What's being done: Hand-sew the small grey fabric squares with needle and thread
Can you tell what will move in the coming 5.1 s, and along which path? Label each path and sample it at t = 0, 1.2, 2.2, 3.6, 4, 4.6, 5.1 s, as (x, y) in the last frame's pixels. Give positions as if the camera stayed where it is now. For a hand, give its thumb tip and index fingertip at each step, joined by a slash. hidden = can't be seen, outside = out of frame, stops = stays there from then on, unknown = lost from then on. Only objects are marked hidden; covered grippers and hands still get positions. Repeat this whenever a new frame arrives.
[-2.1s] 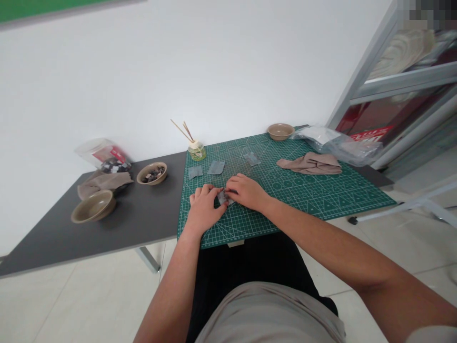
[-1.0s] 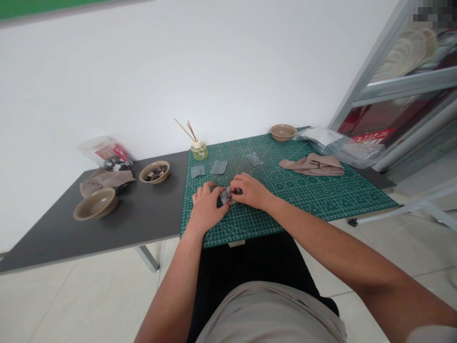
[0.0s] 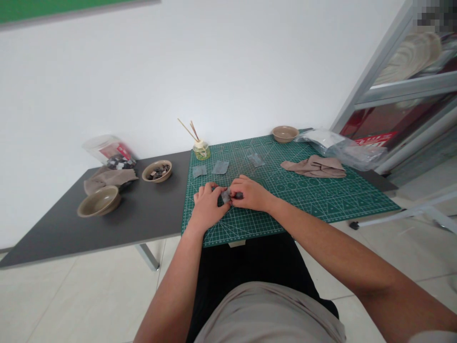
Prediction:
brown-grey square piece: (228, 195) (232, 195) (236, 179) (227, 186) stops
left hand: (229, 202)/(226, 191) (220, 193)/(220, 190) (217, 192)/(219, 188) (225, 189)/(222, 194) (223, 188)/(221, 192) (223, 189)/(219, 191) (222, 188)/(215, 191)
right hand: (231, 201)/(235, 200) (234, 203)/(229, 188) (236, 181)/(235, 176) (232, 191)/(217, 183) (232, 192)/(217, 183) (232, 192)/(218, 180) (232, 189)/(222, 178)

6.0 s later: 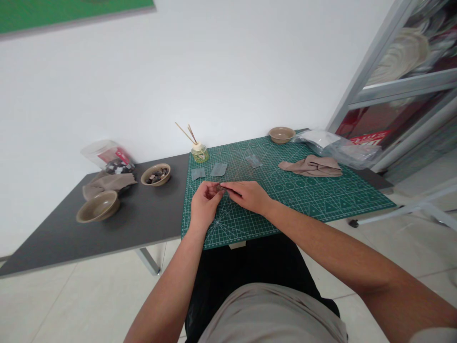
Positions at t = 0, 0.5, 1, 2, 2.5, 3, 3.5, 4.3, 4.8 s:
left hand: (224, 191)/(219, 186) (226, 193)/(222, 188) (225, 194)/(222, 188) (225, 195)/(223, 190) (222, 192)/(222, 186) (224, 192)/(222, 188) (226, 196)/(224, 195) (225, 196)/(224, 189) (225, 196)/(224, 190)
right hand: (229, 192)/(220, 186) (227, 193)/(223, 190) (227, 193)/(227, 192) (228, 194)/(227, 194) (230, 189)/(229, 188) (231, 189)/(228, 190) stops

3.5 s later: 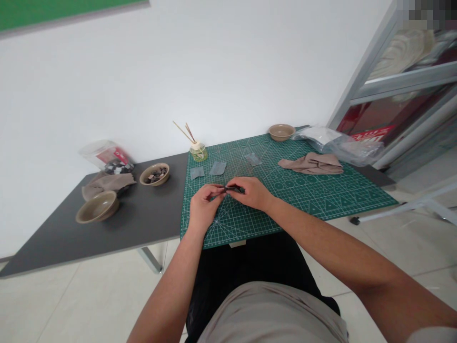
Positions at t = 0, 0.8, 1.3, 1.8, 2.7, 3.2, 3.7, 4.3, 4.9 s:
brown-grey square piece: (234, 189) (232, 190) (233, 190) (234, 189) (222, 195) (222, 195) (222, 193) (227, 190) (230, 186)
left hand: (225, 195)/(223, 194) (224, 195)/(223, 188) (224, 195)/(223, 190) (224, 194)/(221, 184) (219, 193)/(218, 190) (222, 194)/(220, 191) (221, 194)/(219, 191) (221, 192)/(216, 190) (223, 190)/(220, 186)
right hand: (228, 192)/(226, 190) (228, 194)/(226, 190) (228, 193)/(225, 190) (229, 192)/(227, 189) (228, 197)/(215, 193) (227, 197)/(215, 192) (227, 195)/(217, 190) (226, 193)/(221, 186) (230, 188)/(222, 182)

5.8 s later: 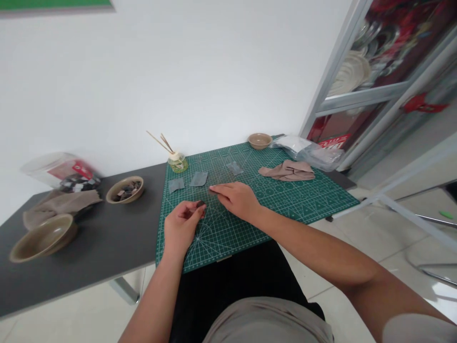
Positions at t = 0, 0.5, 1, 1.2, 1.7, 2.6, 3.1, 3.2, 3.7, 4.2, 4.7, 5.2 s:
brown-grey square piece: (218, 193) (212, 168) (217, 171) stops
grey square piece: (199, 179) (199, 179) (199, 179) (199, 179) (203, 181) (211, 184) (220, 204) (217, 203) (214, 200) (223, 189) (223, 185) (212, 195)
left hand: (205, 207)/(200, 210) (206, 210)/(200, 215) (206, 210)/(203, 216) (206, 209)/(204, 215) (203, 207)/(202, 211) (199, 203)/(196, 205) (211, 211)/(208, 211) (209, 209)/(206, 209) (201, 203)/(197, 202) (211, 199)/(208, 201) (211, 200)/(205, 200) (209, 201)/(206, 203)
right hand: (217, 194)/(208, 189) (215, 170)/(204, 164) (218, 180)/(213, 163) (228, 175)/(223, 163) (190, 191)/(188, 175) (209, 177)/(207, 164) (224, 196)/(214, 198) (226, 201)/(210, 199) (215, 201)/(212, 201) (221, 190)/(219, 187) (222, 186)/(217, 183) (217, 199)/(203, 193)

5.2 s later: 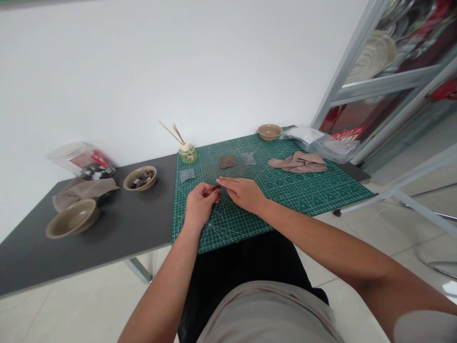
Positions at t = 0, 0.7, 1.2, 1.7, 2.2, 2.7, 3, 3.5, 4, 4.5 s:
left hand: (220, 190)/(217, 192) (218, 190)/(216, 191) (218, 190)/(216, 191) (217, 190)/(215, 193) (216, 190)/(215, 191) (215, 190)/(214, 193) (215, 188)/(212, 186) (215, 187)/(211, 187) (216, 187)/(211, 181) (217, 188)/(215, 188)

